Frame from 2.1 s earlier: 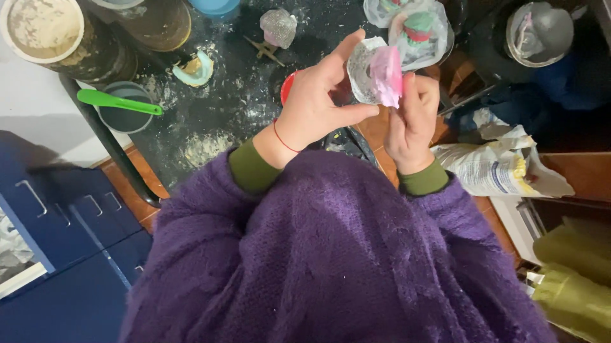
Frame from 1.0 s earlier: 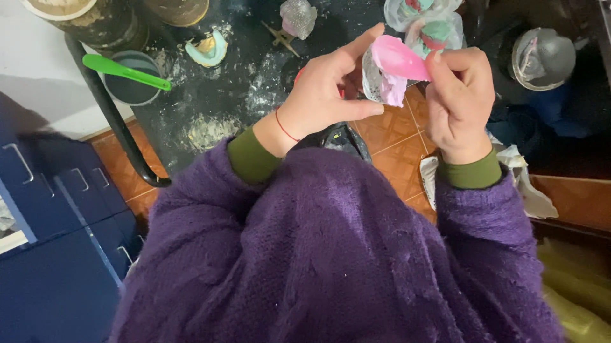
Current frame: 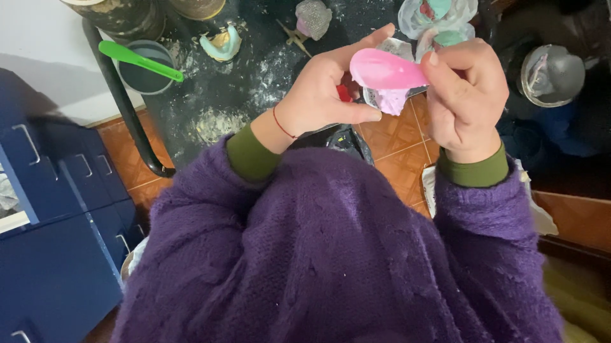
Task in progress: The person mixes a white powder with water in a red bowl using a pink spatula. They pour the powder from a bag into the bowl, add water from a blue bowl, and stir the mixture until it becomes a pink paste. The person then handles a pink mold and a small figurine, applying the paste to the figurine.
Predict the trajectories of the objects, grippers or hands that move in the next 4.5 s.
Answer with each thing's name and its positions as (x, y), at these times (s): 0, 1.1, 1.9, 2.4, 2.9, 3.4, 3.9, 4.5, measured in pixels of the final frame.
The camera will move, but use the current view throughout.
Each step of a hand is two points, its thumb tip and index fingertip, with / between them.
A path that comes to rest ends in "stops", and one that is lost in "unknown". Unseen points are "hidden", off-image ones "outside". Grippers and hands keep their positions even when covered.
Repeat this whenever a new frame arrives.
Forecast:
pink spatula: (411, 74) (417, 76) (422, 74) (440, 86) (411, 89) (447, 66) (406, 81) (438, 78)
perforated metal impression tray with pink paste: (388, 84) (378, 93) (372, 64) (353, 40) (354, 48) (388, 90) (367, 76) (386, 85)
left hand: (376, 116)/(387, 41) (369, 140)/(384, 49) (362, 97)/(370, 29) (354, 87)/(343, 1) (355, 91)/(348, 14) (375, 140)/(392, 51) (360, 128)/(369, 37) (379, 132)/(385, 48)
right hand: (435, 77)/(422, 59) (420, 90)/(422, 66) (433, 103)/(426, 76) (447, 100)/(435, 87) (418, 110)/(414, 92) (415, 94)/(416, 65) (397, 107)/(395, 85) (406, 105)/(411, 82)

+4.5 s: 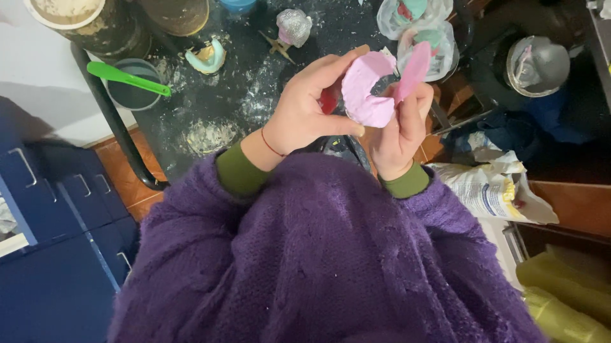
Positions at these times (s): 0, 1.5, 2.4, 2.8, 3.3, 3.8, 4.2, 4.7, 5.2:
pink spatula: (408, 80) (394, 86) (329, 97) (304, 97) stops
perforated metal impression tray with pink paste: (365, 89) (327, 46) (289, 31) (307, 68) (343, 119) (363, 109) (443, 101) (437, 105) (433, 105)
left hand: (361, 135)/(361, 52) (337, 92)/(314, 22) (304, 71)/(273, 8) (315, 112)/(293, 31) (330, 168)/(350, 74) (346, 152)/(360, 67) (318, 116)/(326, 68) (292, 120)/(299, 102) (290, 113)/(289, 109)
right hand: (388, 106)/(391, 83) (385, 109)/(388, 84) (340, 116)/(334, 97) (321, 115)/(329, 87) (340, 173)/(409, 69) (354, 161)/(431, 67) (447, 133)/(492, 73) (448, 141)/(474, 80) (443, 142)/(468, 81)

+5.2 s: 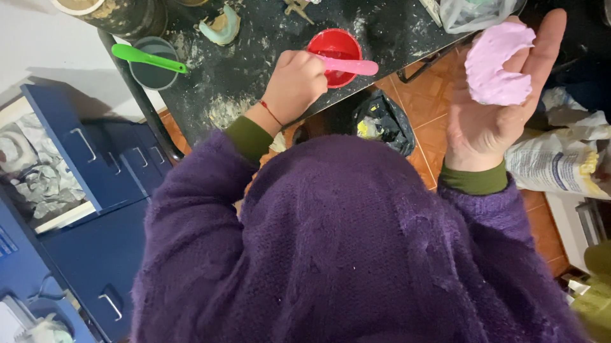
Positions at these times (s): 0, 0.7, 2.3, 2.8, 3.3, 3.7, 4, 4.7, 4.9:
perforated metal impression tray with pink paste: (497, 65) (503, 56) outside outside outside outside outside (523, 4) (521, 4)
left hand: (323, 90)/(321, 86) (307, 84)/(312, 91) unknown
right hand: (509, 115)/(553, 25) (523, 95)/(555, 21) outside outside outside (518, 25)/outside (493, 61)/outside (476, 71)/outside (473, 74)/outside

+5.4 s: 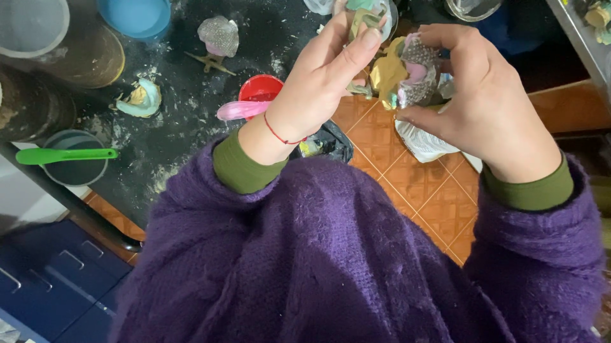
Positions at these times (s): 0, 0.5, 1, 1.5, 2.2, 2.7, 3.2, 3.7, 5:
perforated metal impression tray with pink paste: (418, 71) (418, 67) (419, 67) (438, 70) (372, 60) (373, 52) (399, 58) (441, 43) (425, 23)
brass articulator with yellow and green dental cast: (378, 67) (377, 63) (373, 63) (393, 64) (359, 72) (358, 65) (367, 63) (387, 54) (383, 43)
left hand: (367, 41)/(381, 31) (370, 39)/(381, 20) (329, 11)/outside (343, 37)/outside (343, 7)/(395, 12) (334, 13)/(380, 21) (340, 18)/(370, 9) (375, 67)/(356, 7) (406, 93)/outside
right hand: (405, 117)/(426, 35) (406, 114)/(430, 28) (394, 125)/(479, 24) (408, 107)/(537, 71) (374, 167)/(479, 105) (403, 165)/(501, 117) (388, 184)/(512, 116) (374, 167)/(503, 117) (420, 127)/(454, 75)

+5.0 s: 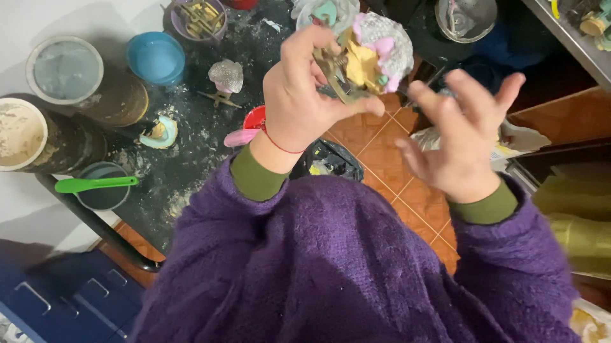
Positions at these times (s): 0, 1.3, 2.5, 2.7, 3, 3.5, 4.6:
perforated metal impression tray with pink paste: (386, 50) (401, 75) (321, 81) (329, 75) (342, 75) (356, 76) (372, 65)
brass articulator with yellow and green dental cast: (353, 69) (372, 92) (323, 90) (327, 84) (335, 78) (337, 70) (336, 58)
left hand: (380, 108)/(321, 34) (376, 128)/(378, 79) (292, 27)/(340, 17) (297, 23)/(338, 11) (299, 29)/(333, 15) (308, 36)/(327, 18) (346, 53)/(317, 6)
right hand: (403, 137)/(426, 89) (460, 159)/(539, 59) (362, 187)/(415, 78) (356, 176)/(414, 79) (351, 168)/(424, 87) (337, 166)/(420, 106) (370, 172)/(446, 79)

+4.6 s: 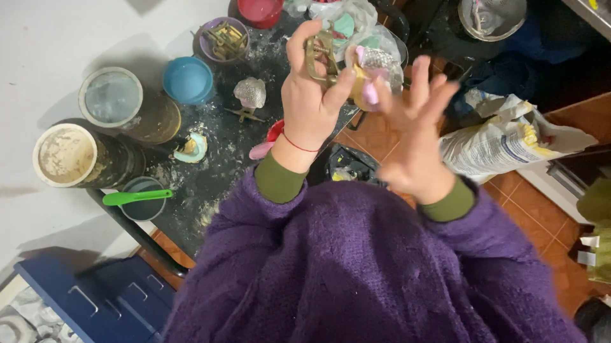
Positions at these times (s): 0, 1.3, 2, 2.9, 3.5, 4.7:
perforated metal impression tray with pink paste: (378, 76) (362, 80) (364, 81) (371, 97) (362, 93) (344, 103)
brass articulator with yellow and green dental cast: (342, 72) (338, 98) (341, 99) (330, 87) (348, 92) (342, 111)
left hand: (351, 67)/(320, 26) (364, 145)/(337, 83) (365, 146)/(356, 94) (322, 115)/(300, 44) (293, 66)/(334, 50) (294, 59)/(358, 66)
right hand: (381, 182)/(451, 85) (427, 182)/(383, 74) (382, 197)/(351, 113) (463, 148)/(520, 84) (345, 211)/(348, 152) (400, 207)/(448, 123)

